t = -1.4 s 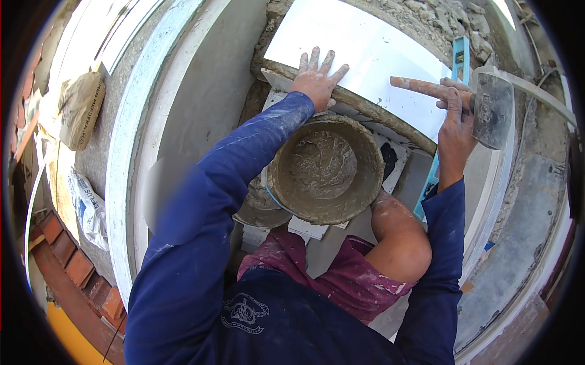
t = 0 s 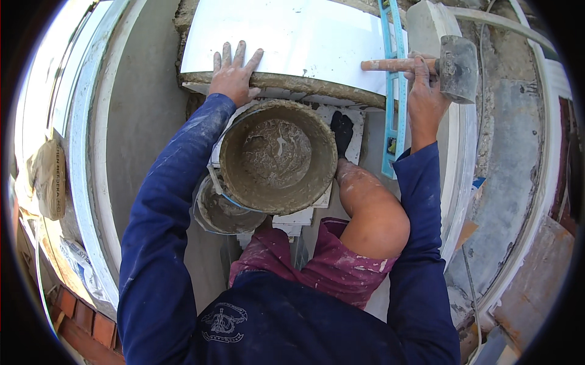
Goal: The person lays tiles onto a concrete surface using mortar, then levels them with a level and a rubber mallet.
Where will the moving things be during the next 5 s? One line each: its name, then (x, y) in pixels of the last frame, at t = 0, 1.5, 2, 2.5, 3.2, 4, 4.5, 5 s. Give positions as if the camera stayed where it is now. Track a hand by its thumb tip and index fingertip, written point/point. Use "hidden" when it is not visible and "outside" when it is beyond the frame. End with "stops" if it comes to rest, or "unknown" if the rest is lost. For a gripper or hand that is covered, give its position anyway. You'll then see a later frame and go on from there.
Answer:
rubber mallet with wooden handle: (434, 68) (442, 83) (477, 71) (441, 177) (455, 192) (453, 179) (445, 172) (476, 185)
light blue spirit level: (396, 87) (396, 87) (396, 87) (401, 67) (292, 3) (304, 43) stops
right hand: (420, 60)/(418, 59) (433, 73)/(430, 70) (461, 61)/(450, 49) (443, 168)/(426, 161) (458, 184)/(444, 175) (453, 169)/(440, 163) (452, 157)/(436, 152) (482, 170)/(469, 150)

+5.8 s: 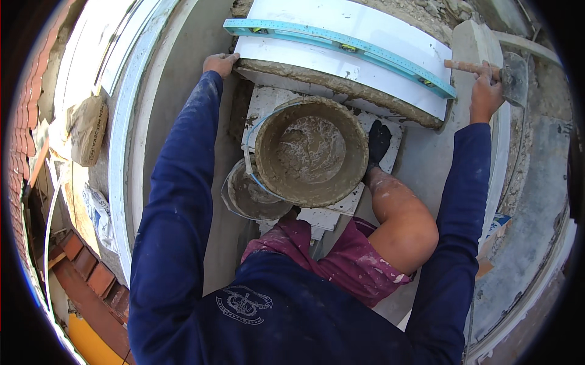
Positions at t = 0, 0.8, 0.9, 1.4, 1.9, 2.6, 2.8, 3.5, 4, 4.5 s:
rubber mallet with wooden handle: (496, 73) (494, 73) (497, 74) (496, 78) (493, 71) (485, 61) (486, 62) (350, 157) (88, 246) (108, 215)
light blue spirit level: (347, 46) (347, 46) (347, 46) (347, 46) (347, 46) (347, 46) (347, 46) (347, 46) (346, 42) (368, 17)
left hand: (238, 54)/(230, 59) (239, 54)/(231, 59) (238, 54)/(230, 58) (237, 56)/(229, 60) (236, 55)/(230, 60) (238, 55)/(232, 59) (237, 54)/(235, 58) (269, 126)/(293, 124) (62, 248)/(77, 217) (113, 217)/(89, 194)
right hand: (481, 64)/(483, 65) (482, 62)/(484, 66) (485, 63)/(485, 66) (484, 69)/(486, 70) (481, 61)/(483, 64) (471, 54)/(473, 56) (472, 53)/(472, 54) (336, 166)/(348, 149) (355, 69)/(355, 51) (392, 32)/(397, 30)

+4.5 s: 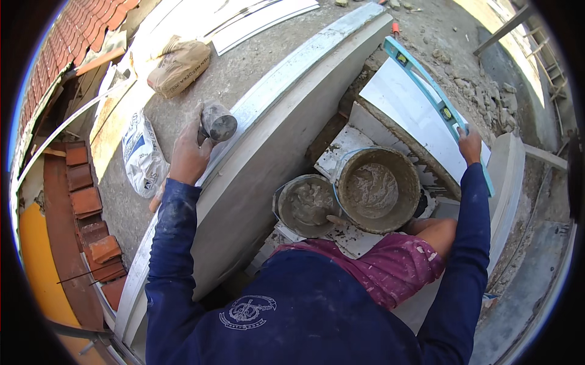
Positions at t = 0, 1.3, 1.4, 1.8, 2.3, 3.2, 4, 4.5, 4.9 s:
light blue spirit level: (448, 111) (396, 145) (383, 140) (375, 152) (410, 123) (429, 131) stops
left hand: (207, 141)/(199, 106) (352, 194)/(358, 180) (350, 186)/(350, 166) (332, 199)/(332, 176) (389, 130)/(396, 117) (402, 112)/(410, 106) (289, 200)/(289, 210) (278, 229)/(277, 232) (278, 222)/(279, 224)
right hand: (461, 128)/(463, 127) (395, 174)/(385, 170) (378, 168)/(380, 158) (365, 179)/(361, 179) (431, 176)/(434, 169) (404, 179)/(409, 178) (384, 183)/(390, 181) (368, 190)/(372, 180) (448, 142)/(450, 134)

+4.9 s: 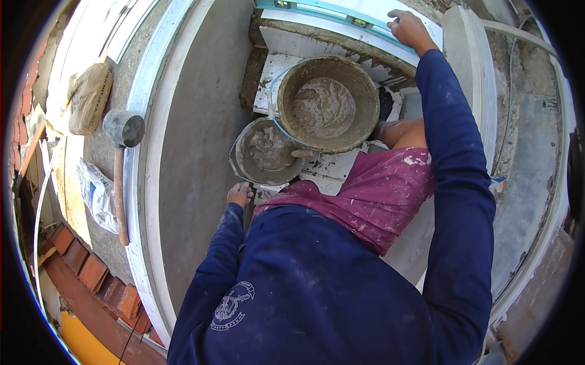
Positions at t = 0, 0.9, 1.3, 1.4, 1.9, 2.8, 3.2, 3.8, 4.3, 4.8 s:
light blue spirit level: (360, 21) (521, 130) (491, 136) (491, 136) (494, 151) stops
large mortar bucket with blue handle: (327, 104) (327, 104) (327, 104) (327, 104) (327, 104) (327, 104) (329, 105) (298, 104) stops
mortar trowel with wooden handle: (291, 154) (291, 154) (291, 154) (291, 154) (291, 154) (289, 157) (351, 107) (424, 112) (383, 94) (345, 78)
left hand: (247, 183)/(249, 185) (250, 155)/(267, 148) unknown
right hand: (385, 26)/(384, 18) (517, 106)/(518, 109) (492, 150)/(495, 155) (492, 150)/(496, 155) (313, 153)/(313, 148) (304, 162)/(309, 160) (371, 167)/(369, 157) (395, 122)/(411, 123) (361, 113)/(371, 111) (334, 105)/(335, 103)

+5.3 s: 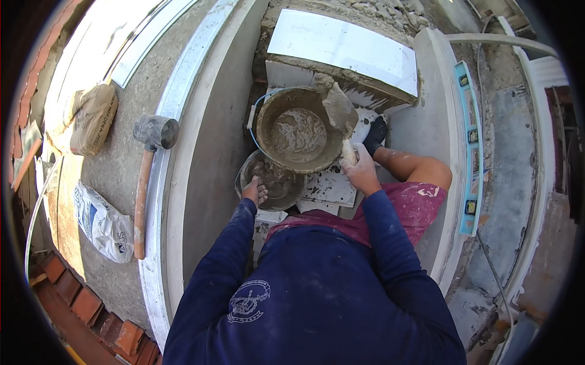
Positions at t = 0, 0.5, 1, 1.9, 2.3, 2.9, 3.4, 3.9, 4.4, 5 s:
rubber mallet with wooden handle: (148, 161) (148, 161) (148, 161) (148, 161) (148, 161) (148, 161) (150, 153) (385, 55) (430, 79) (433, 76)
large mortar bucket with blue handle: (299, 130) (300, 130) (300, 130) (308, 123) (308, 125) (353, 121) stops
mortar trowel with wooden handle: (343, 119) (338, 146) (337, 106) (367, 96) (361, 94) (337, 125) stops
left hand: (255, 173)/(262, 178) (265, 143)/(264, 143) (265, 145)/(265, 144) (262, 148)/(262, 147) (263, 145)/(264, 145) (272, 239)/(273, 241) (198, 254)/(179, 228) (390, 99)/(377, 76) (397, 82)/(394, 63) unknown
right hand: (344, 159)/(348, 144) (347, 164)/(347, 170) (349, 134)/(352, 137) (381, 112)/(382, 112) (374, 126)/(378, 119) (269, 122)/(266, 103) (169, 145)/(182, 115) (371, 127)/(373, 98) (421, 111)/(429, 102) (419, 104)/(428, 93)

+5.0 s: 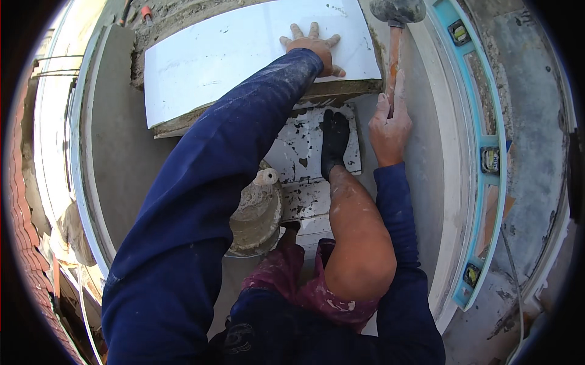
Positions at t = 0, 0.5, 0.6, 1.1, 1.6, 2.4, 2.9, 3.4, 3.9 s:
rubber mallet with wooden handle: (396, 41) (386, 39) (373, 43) (372, 33) (380, 32) (367, 39) stops
right hand: (384, 99)/(397, 73) (380, 89)/(390, 62) (376, 89)/(383, 65) (378, 82)/(387, 55) (379, 84)/(388, 58) (378, 87)/(384, 60) (378, 81)/(386, 53) (374, 76)/(381, 48) (371, 86)/(377, 60)

